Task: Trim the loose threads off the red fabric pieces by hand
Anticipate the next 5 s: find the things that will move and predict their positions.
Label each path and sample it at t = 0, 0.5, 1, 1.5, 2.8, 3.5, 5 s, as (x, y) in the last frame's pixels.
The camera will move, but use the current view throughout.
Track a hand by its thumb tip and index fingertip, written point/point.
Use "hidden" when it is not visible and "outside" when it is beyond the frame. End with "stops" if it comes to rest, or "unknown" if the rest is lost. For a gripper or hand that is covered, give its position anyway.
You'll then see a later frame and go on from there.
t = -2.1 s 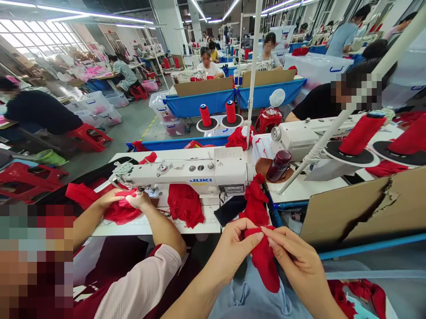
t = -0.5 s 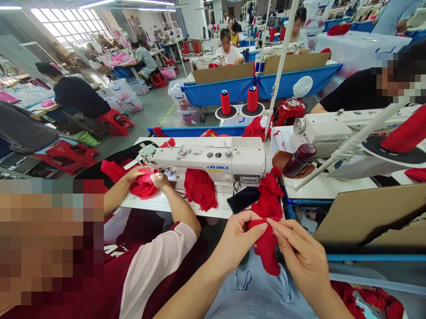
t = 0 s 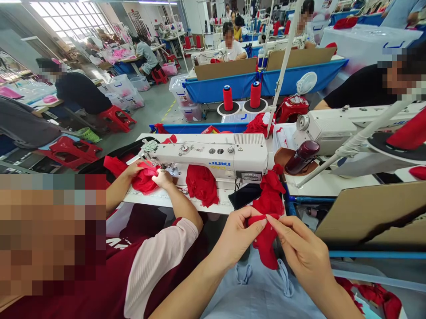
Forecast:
red fabric piece: (265, 239) (263, 239) (260, 237) (261, 239) (257, 238) (254, 243) (246, 230)
left hand: (272, 220)/(263, 227) (269, 218)/(261, 226) (265, 217)/(258, 225) (264, 218)/(257, 226) (257, 221)/(259, 229) (259, 230)/(266, 219) (250, 216)/(245, 214)
right hand: (282, 230)/(263, 216) (281, 230)/(262, 215) (275, 227)/(258, 214) (267, 225)/(260, 217) (265, 265)/(257, 275) unknown

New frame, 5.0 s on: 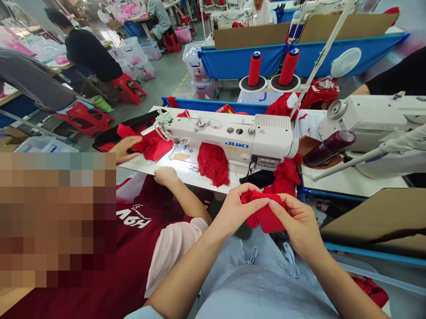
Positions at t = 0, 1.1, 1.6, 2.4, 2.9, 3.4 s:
right hand: (270, 201)/(266, 203) (290, 199)/(281, 197) (274, 186)/(277, 194) (285, 208)/(266, 195) (283, 209)/(264, 198) (275, 207)/(265, 199)

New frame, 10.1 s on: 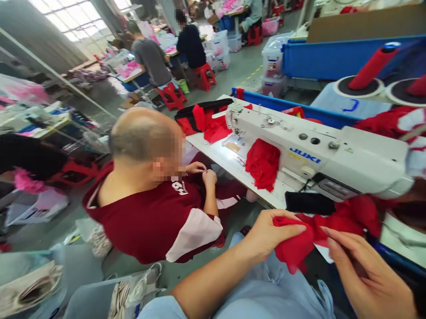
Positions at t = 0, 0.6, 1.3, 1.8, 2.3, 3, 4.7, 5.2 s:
red fabric piece: (296, 243) (298, 240) (309, 244) (309, 243) (310, 243) (307, 248) (291, 248) (292, 252)
left hand: (312, 228)/(302, 227) (313, 223)/(304, 222) (328, 227)/(318, 227) (328, 226)/(318, 226) (331, 226)/(318, 227) (328, 230)/(316, 232) (310, 236)/(307, 236) (321, 246)/(311, 248)

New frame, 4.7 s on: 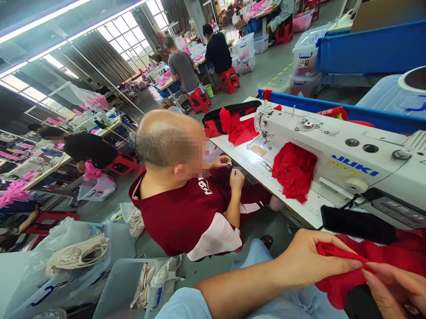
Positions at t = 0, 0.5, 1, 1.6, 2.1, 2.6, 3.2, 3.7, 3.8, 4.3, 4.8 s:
red fabric piece: (341, 275) (343, 281) (349, 284) (343, 265) (339, 265) (344, 271) (340, 266) (341, 266) (339, 263) (340, 266) (337, 260)
left hand: (373, 266)/(362, 263) (392, 283)/(370, 282) (390, 276)/(368, 273) (373, 252)/(358, 251) (372, 256)/(356, 255) (370, 256)/(355, 254) (366, 253)/(353, 251) (371, 253)/(356, 251) (368, 251)/(354, 251) (371, 255)/(355, 253) (371, 255)/(351, 253)

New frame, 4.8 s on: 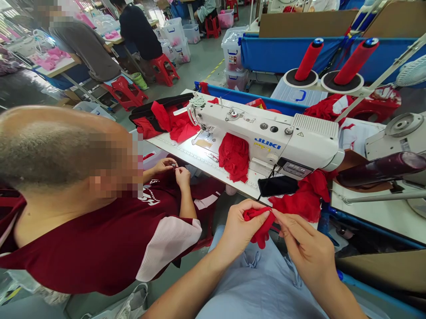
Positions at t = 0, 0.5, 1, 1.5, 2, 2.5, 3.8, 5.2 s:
red fabric piece: (260, 225) (261, 229) (263, 229) (261, 227) (262, 228) (265, 230) stops
left hand: (275, 212)/(269, 214) (273, 211)/(268, 213) (274, 210)/(270, 210) (276, 211)/(270, 214) (276, 212)/(270, 215) (278, 212)/(274, 215) stops
right hand: (286, 225)/(268, 212) (276, 218)/(268, 213) (281, 217)/(274, 210) (291, 224)/(272, 210) (289, 226)/(270, 212) (287, 223)/(273, 211) (293, 226)/(275, 213) (282, 225)/(277, 212)

